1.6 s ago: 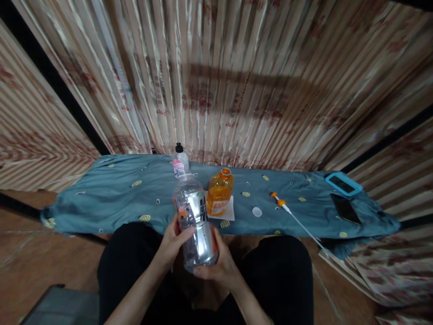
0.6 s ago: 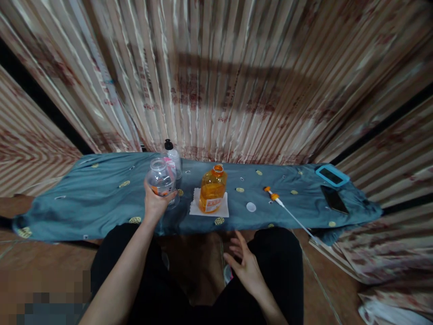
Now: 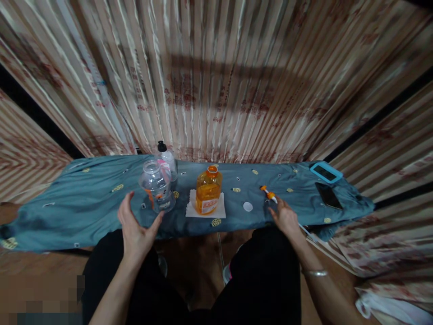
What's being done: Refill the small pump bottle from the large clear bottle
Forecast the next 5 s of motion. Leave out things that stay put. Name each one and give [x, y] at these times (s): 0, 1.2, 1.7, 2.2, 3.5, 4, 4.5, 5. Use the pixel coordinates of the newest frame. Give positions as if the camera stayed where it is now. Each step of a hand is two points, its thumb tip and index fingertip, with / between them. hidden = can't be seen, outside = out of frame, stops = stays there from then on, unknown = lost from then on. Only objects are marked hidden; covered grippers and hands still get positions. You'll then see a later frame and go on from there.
orange pump head with tube: [271, 196] [211, 256] [129, 296] hidden [212, 162] stops
left hand: [163, 211]/[131, 191] [211, 204]/[203, 186] unknown
right hand: [272, 208]/[277, 198] [230, 265]/[210, 247] [155, 285]/[140, 274] [216, 185]/[218, 141] [209, 174]/[207, 168] stops

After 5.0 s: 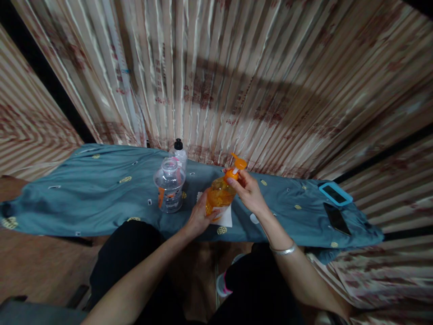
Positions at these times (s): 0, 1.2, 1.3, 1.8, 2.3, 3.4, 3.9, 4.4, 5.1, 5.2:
right hand: [227, 179]/[225, 172] [227, 182]/[227, 177] [225, 180]/[229, 175] [224, 181]/[228, 175] [223, 182]/[230, 174] [224, 185]/[228, 169] [224, 183]/[229, 169] [224, 182]/[225, 176] [226, 182]/[231, 171] [234, 187]/[236, 174]

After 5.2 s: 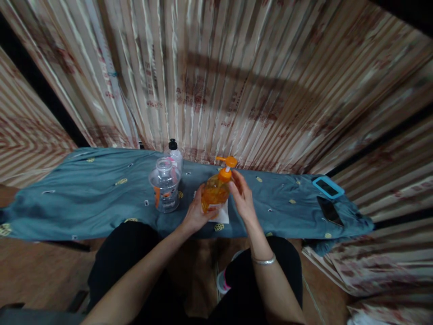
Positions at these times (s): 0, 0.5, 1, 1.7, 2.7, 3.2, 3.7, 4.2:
white paper tissue: [223, 216] [219, 215] [228, 216] [219, 177] [219, 180] [229, 184] [219, 172] [226, 195]
left hand: [217, 210]/[205, 184] [221, 206]/[213, 187] [220, 207]/[211, 190] [220, 206]/[210, 189] [220, 208]/[211, 190] [220, 206]/[209, 190] [221, 208]/[211, 191] [218, 207]/[210, 187]
right hand: [228, 183]/[230, 172] [223, 211]/[226, 202] [236, 212]/[236, 215] [216, 178]/[228, 163] [217, 181]/[219, 176] [222, 175]/[219, 174] [222, 170]/[217, 171] [212, 198]/[216, 193]

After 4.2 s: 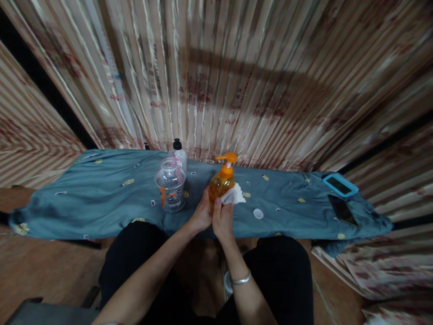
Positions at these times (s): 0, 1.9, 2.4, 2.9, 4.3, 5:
orange translucent bottle: [221, 188] [221, 187] [218, 191] [218, 190] [209, 195] [219, 189]
orange pump head with tube: [229, 163] [229, 163] [226, 168] [226, 168] [215, 164] [230, 160]
white paper tissue: [233, 195] hidden [234, 180] [234, 191] [232, 196] [237, 215]
left hand: [224, 207]/[216, 186] [222, 201]/[212, 183] [225, 207]/[214, 190] [224, 207]/[212, 185] [217, 211]/[208, 193] [226, 205]/[213, 191]

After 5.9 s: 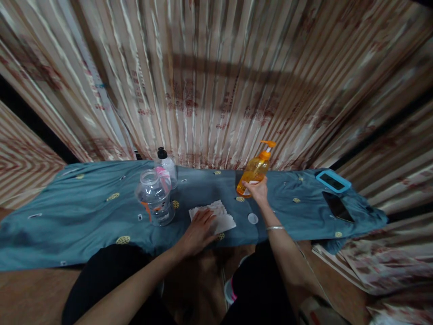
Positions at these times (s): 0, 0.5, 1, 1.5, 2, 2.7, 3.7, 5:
small whitish bottle with pink label: [166, 171] [166, 171] [166, 171] [166, 171] [166, 171] [166, 169] [207, 209] [208, 210]
black bottle cap: [162, 153] [162, 153] [162, 153] [162, 153] [162, 153] [162, 155] [212, 193] [208, 193]
left hand: [216, 237]/[219, 217] [209, 242]/[212, 219] [205, 239]/[209, 219] [205, 242]/[209, 220] [199, 228]/[204, 229] [197, 229]/[201, 224] [210, 224]/[202, 198] [211, 222]/[206, 205]

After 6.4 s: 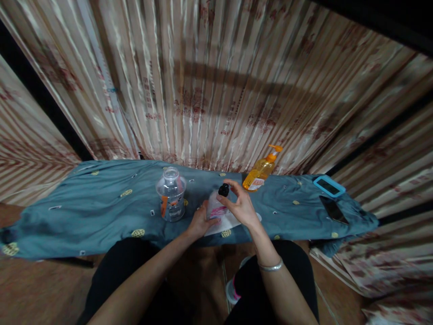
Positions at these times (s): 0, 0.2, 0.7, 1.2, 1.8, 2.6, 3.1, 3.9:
black bottle cap: [224, 190] [224, 189] [224, 190] [224, 190] [227, 186] [245, 212] stops
left hand: [220, 219]/[214, 204] [220, 219]/[214, 205] [220, 219]/[214, 205] [220, 220]/[215, 204] [221, 220]/[215, 205] [221, 220]/[211, 195] [210, 220]/[202, 193] [183, 198]/[167, 186]
right hand: [218, 195]/[222, 183] [218, 192]/[225, 188] [219, 192]/[221, 186] [221, 194]/[220, 184] [224, 191]/[222, 181] [245, 215]/[242, 207] [252, 229]/[259, 216] [208, 285]/[207, 265]

